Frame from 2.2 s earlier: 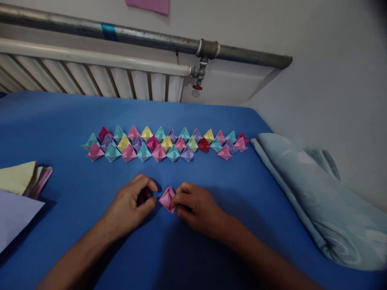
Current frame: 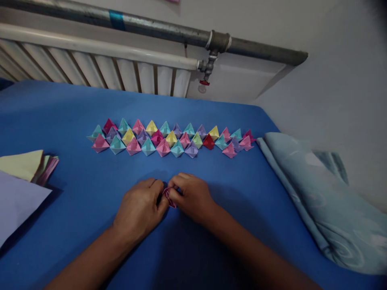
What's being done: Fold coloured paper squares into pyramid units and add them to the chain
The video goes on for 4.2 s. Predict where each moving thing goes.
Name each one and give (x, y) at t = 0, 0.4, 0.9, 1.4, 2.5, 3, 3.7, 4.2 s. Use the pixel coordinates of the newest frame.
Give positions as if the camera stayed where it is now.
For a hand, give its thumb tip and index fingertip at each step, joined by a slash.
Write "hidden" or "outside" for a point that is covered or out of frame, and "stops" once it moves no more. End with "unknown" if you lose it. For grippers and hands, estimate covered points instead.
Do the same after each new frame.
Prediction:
pink folded paper pyramid unit: (170, 197) (171, 195) (171, 196) (210, 155) (207, 150) stops
right hand: (172, 189)/(170, 193) (176, 184)/(173, 183) (178, 210)/(172, 211) (216, 163)/(213, 166) (213, 156)/(213, 151) (208, 157)/(208, 149) (208, 158)/(208, 151) (213, 159)/(213, 152)

